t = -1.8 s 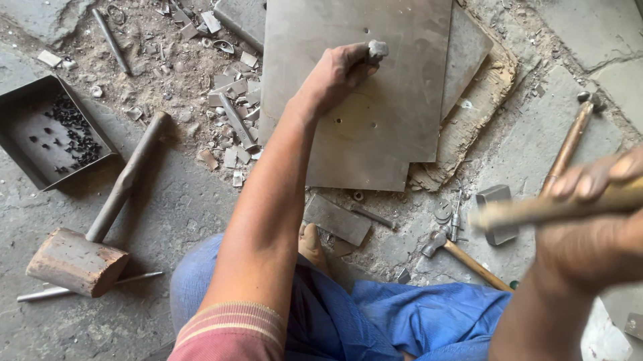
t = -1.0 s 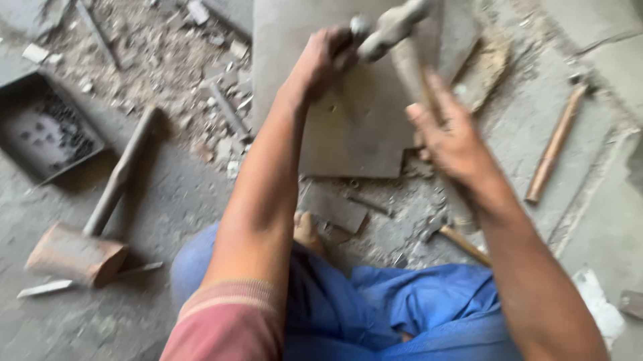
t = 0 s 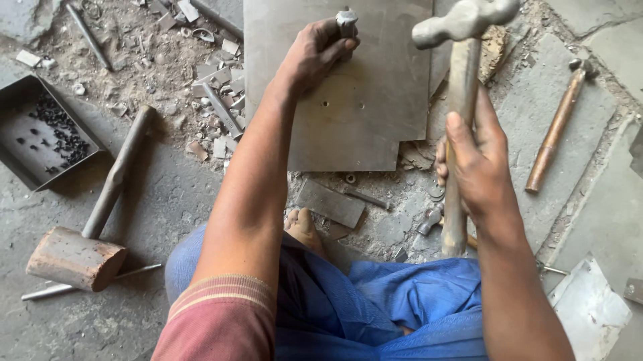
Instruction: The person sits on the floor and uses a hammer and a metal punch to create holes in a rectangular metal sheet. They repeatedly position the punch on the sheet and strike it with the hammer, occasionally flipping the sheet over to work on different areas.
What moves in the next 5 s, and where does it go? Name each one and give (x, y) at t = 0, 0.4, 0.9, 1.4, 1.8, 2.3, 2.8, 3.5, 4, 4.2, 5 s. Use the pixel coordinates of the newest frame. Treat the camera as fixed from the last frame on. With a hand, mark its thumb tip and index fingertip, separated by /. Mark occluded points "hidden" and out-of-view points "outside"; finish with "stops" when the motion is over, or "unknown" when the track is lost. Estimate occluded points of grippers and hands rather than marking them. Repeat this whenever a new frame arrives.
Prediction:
notched rectangular metal sheet: (345, 65) (345, 65) (345, 65) (345, 65) (345, 65) (331, 32) (400, 19) (295, 38) stops
ball-peen hammer with pale wooden handle: (461, 110) (595, 196) (460, 93) (437, 79) (403, 139) (410, 267) (397, 264) (402, 261) (395, 249) (401, 248) (556, 126)
steel punch: (346, 27) (348, 32) (348, 39) (349, 33) (334, 32) (194, 15) (264, 0) (331, 55) outside (372, 7) (376, 14)
left hand: (355, 42)/(351, 42) (354, 49)/(350, 47) (351, 53)/(352, 43) (350, 47)/(355, 34) (337, 42)/(338, 32) (205, 11)/(206, 20) outside/(290, 5) (350, 48)/(348, 59) (372, 10)/(368, 6) (370, 23)/(366, 16) (372, 30)/(366, 20)
right hand: (448, 114)/(465, 71) (638, 106)/outside (466, 92)/(468, 80) (424, 74)/(433, 39) (388, 144)/(399, 110) (409, 251)/(395, 239) (392, 241)/(386, 238) (398, 242)/(390, 235) (403, 233)/(391, 223) (404, 233)/(395, 218) (575, 67)/(601, 33)

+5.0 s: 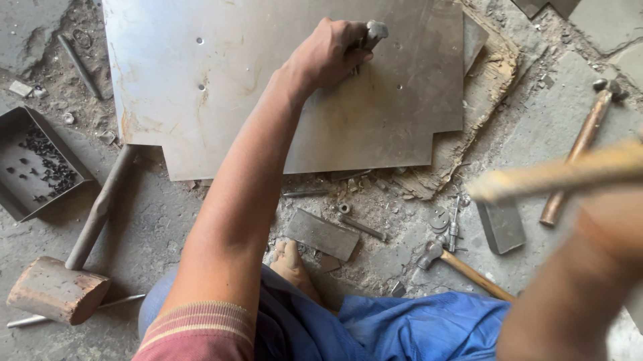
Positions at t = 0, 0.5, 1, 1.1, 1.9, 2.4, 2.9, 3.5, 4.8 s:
ball-peen hammer with pale wooden handle: (583, 170) (472, 131) (593, 167) (571, 121) (511, 168) (613, 233) (544, 123) (416, 119) (473, 117)
steel punch: (371, 38) (356, 29) (361, 39) (362, 41) (365, 49) (365, 54) (366, 61) (354, 61) (368, 56)
left hand: (367, 55)/(361, 44) (363, 46)/(360, 39) (363, 57)/(364, 45) (364, 57)/(364, 45) (368, 64)/(366, 63) (370, 69)/(366, 61) (369, 75)/(365, 67) (360, 72)/(357, 68) (364, 73)/(357, 67)
right hand: (605, 100)/(638, 56) (462, 108)/(493, 55) (617, 82)/outside (520, 65)/(556, 22) (513, 158)/(550, 107) outside (466, 93)/(492, 51) (407, 112)/(422, 68) (467, 91)/(474, 52)

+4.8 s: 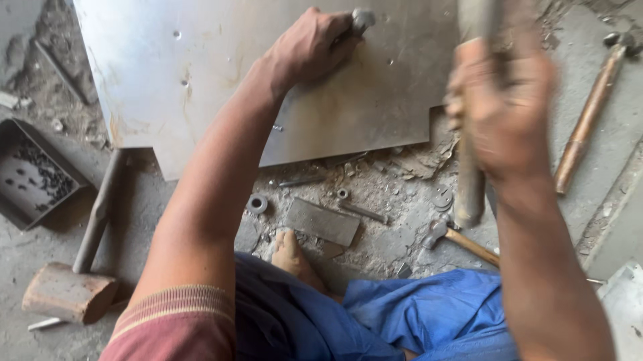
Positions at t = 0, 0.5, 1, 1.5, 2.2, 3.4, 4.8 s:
notched rectangular metal sheet: (263, 48) (263, 48) (263, 48) (263, 48) (301, 78) (390, 79) (373, 87)
ball-peen hammer with pale wooden handle: (474, 85) (431, 169) (594, 139) (398, 114) (403, 318) (414, 320) outside
steel punch: (359, 24) (337, 16) (346, 20) outside (339, 145) (370, 182) (450, 93)
left hand: (356, 43)/(349, 38) (343, 19)/(341, 18) (352, 39)/(350, 26) (337, 15)/(340, 10) (336, 169)/(347, 138) (381, 186)/(393, 182) (460, 110)/(454, 95)
right hand: (466, 55)/(473, 7) (416, 150)/(433, 104) (639, 116)/(595, 116) (387, 115)/(404, 60) (394, 294)/(386, 270) (403, 288)/(394, 273) outside

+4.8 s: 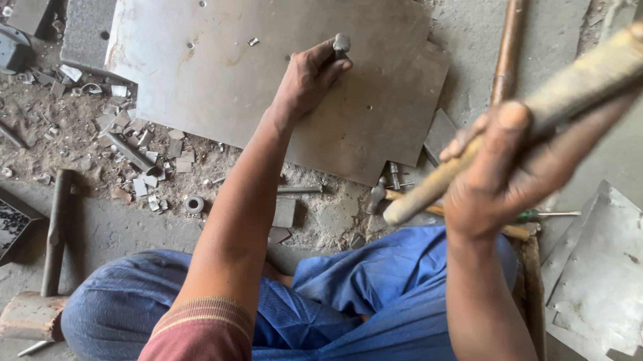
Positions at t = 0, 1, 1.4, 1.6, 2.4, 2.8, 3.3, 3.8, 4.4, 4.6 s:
notched rectangular metal sheet: (279, 65) (279, 65) (279, 65) (279, 65) (279, 65) (286, 78) (187, 69) (238, 65) (228, 58) (226, 62)
ball-peen hammer with pale wooden handle: (532, 120) (495, 99) (401, 125) (429, 131) (441, 193) (428, 190) (427, 185) (412, 174) (318, 97) (340, 63)
steel punch: (340, 49) (333, 45) (330, 44) (334, 51) (297, 200) (292, 191) stops
left hand: (348, 63)/(341, 49) (341, 60)/(334, 49) (337, 59)/(333, 52) (340, 64)/(333, 58) (310, 181)/(302, 161) (256, 173)/(274, 139) outside (267, 107)/(244, 65) (283, 132)/(257, 71) (285, 131)/(258, 70)
right hand: (525, 128)/(614, 79) (473, 90)/(545, 50) (378, 107)/(408, 52) (403, 112)/(444, 57) (455, 154)/(454, 157) (444, 157)/(438, 160) (438, 151)/(434, 162) (408, 140)/(410, 120) (298, 62)/(323, 33) (315, 55)/(355, 3)

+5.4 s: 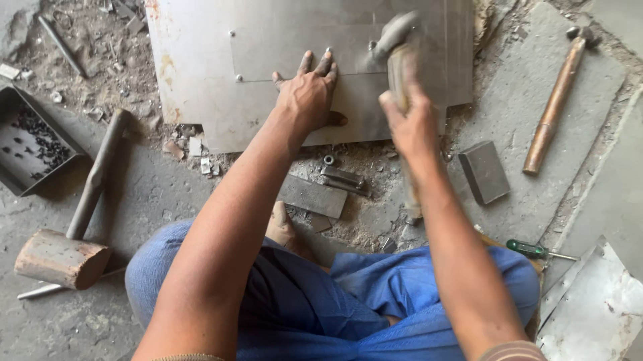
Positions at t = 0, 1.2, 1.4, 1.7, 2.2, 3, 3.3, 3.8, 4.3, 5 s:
notched rectangular metal sheet: (309, 48) (309, 48) (309, 48) (296, 64) (294, 64) (302, 39) (301, 25) (301, 24) (311, 24) (311, 24)
ball-peen hammer with pale wooden handle: (402, 105) (403, 112) (398, 129) (383, 131) (388, 129) (384, 128) (379, 120) (428, 47) (427, 37) (425, 58)
left hand: (344, 126)/(333, 62) (341, 123)/(330, 61) (347, 90)/(339, 57) (350, 69)/(342, 61) (341, 43)/(328, 50) (344, 35)/(343, 43) (313, 74)/(291, 46) (335, 115)/(305, 47) (338, 115)/(306, 46) (342, 112)/(309, 45)
right hand: (393, 88)/(424, 50) (386, 107)/(413, 69) (384, 125)/(409, 92) (373, 134)/(399, 102) (375, 135)/(403, 102) (371, 133)/(397, 99) (370, 126)/(395, 91) (386, 36)/outside (405, 41)/outside (409, 57)/(438, 23)

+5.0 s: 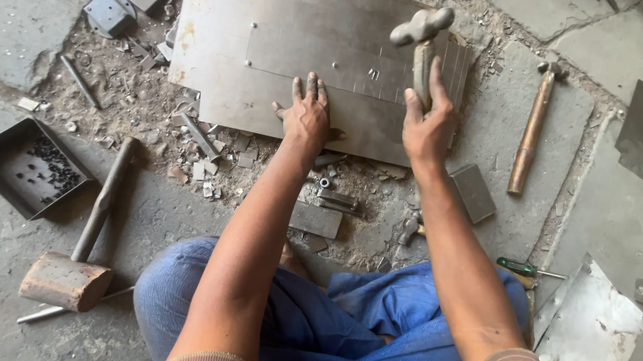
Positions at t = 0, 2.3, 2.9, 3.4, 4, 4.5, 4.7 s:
notched rectangular metal sheet: (321, 62) (353, 53) (297, 84) (300, 84) (282, 61) (306, 59) hidden
ball-peen hammer with pale wooden handle: (423, 95) (491, 223) (421, 173) (378, 97) (388, 225) (385, 236) (378, 241)
left hand: (347, 139)/(319, 80) (283, 39)/(268, 37) (321, 104)/(308, 62) (344, 138)/(320, 77) (169, 68)/(130, 95) outside/(153, 31) unknown
right hand: (409, 94)/(434, 67) (487, 213)/(526, 204) (410, 164)/(440, 138) (369, 96)/(384, 64) (380, 208)/(378, 184) (372, 217)/(375, 198) (365, 219)/(367, 199)

